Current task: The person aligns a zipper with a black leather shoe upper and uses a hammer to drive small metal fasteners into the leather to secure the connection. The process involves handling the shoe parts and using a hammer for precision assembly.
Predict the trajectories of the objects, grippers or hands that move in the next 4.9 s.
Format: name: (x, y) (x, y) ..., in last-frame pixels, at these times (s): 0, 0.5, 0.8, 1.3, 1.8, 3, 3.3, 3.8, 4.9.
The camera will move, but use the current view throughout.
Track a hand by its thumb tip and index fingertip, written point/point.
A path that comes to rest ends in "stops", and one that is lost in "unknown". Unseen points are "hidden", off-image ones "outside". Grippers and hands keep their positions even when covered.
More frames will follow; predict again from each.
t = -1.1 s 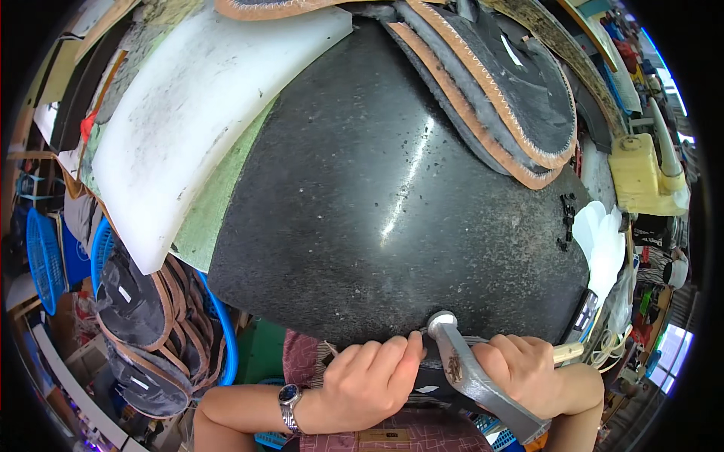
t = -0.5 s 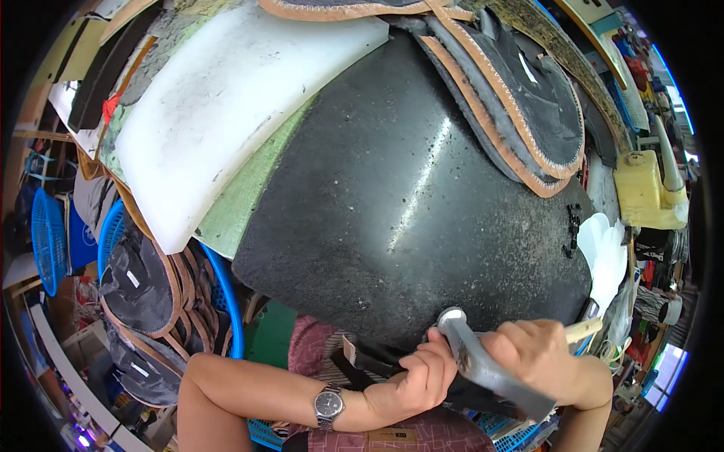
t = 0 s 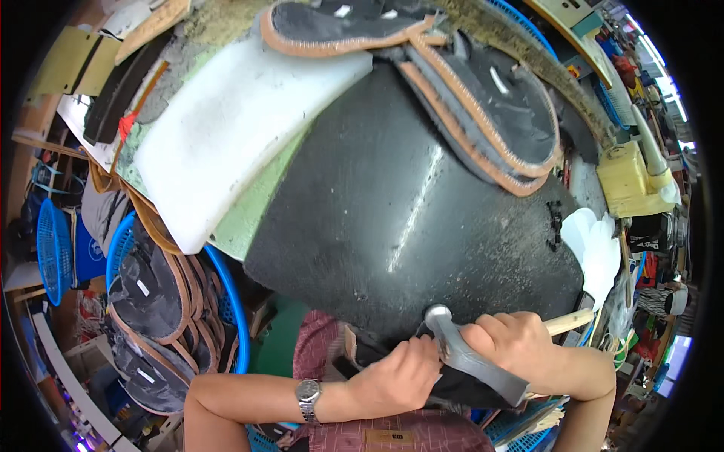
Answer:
metal hammer with wooden handle: (473, 359) (651, 165) (534, 118) outside outside (504, 389) (471, 398) (503, 369) (505, 358)
black shoe upper with tan trim: (443, 379) (546, 192) (496, 130) (519, 136) stops
black shoe upper with tan trim: (334, 27) (334, 27) (332, 45) (286, 50) (332, 254) (465, 348) (455, 344) (449, 361) (471, 362)
black shoe upper with gray fur lining: (394, 16) (394, 16) (375, 24) outside (345, 54) (377, 87) stops
left hand: (425, 367)/(429, 337) (537, 95)/(514, 57) (351, 5)/outside outside (243, 324)/(239, 340) (449, 338)/(444, 317) (449, 327)/(448, 319) (430, 337)/(453, 321) (441, 346)/(448, 333)
right hand: (479, 352)/(477, 331) (625, 178)/(613, 158) (514, 127)/(510, 126) outside outside (505, 385)/(510, 363) (478, 394)/(484, 382) (495, 369)/(502, 350) (506, 356)/(504, 330)

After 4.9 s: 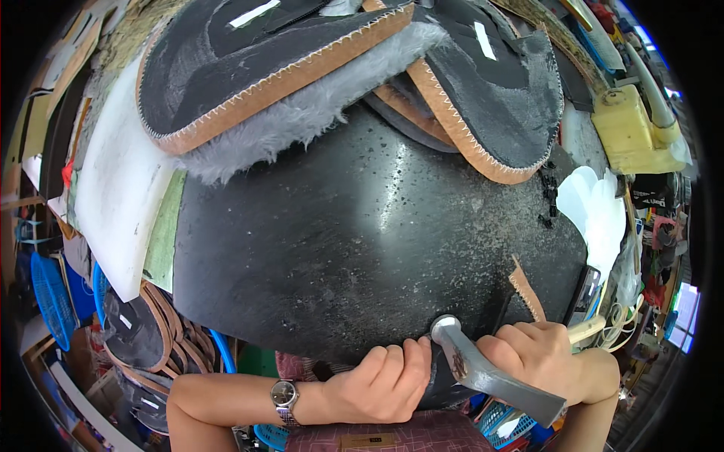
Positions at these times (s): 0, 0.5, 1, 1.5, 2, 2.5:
metal hammer with wooden handle: (489, 375) (534, 317) (510, 365) (501, 375) (495, 380) (474, 392)
black shoe upper with tan trim: (458, 362) (467, 379) (443, 374) (456, 374) (442, 378) (427, 380)
left hand: (413, 360)/(418, 345) (433, 371)/(443, 359) (434, 334)/(447, 321) (417, 354)/(439, 336) (409, 362)/(417, 345) (387, 367)/(396, 351)
right hand: (492, 369)/(486, 343) (501, 335)/(512, 316) (485, 369)/(494, 352) (499, 371)/(503, 346) (494, 372)/(495, 349) (480, 383)/(483, 364)

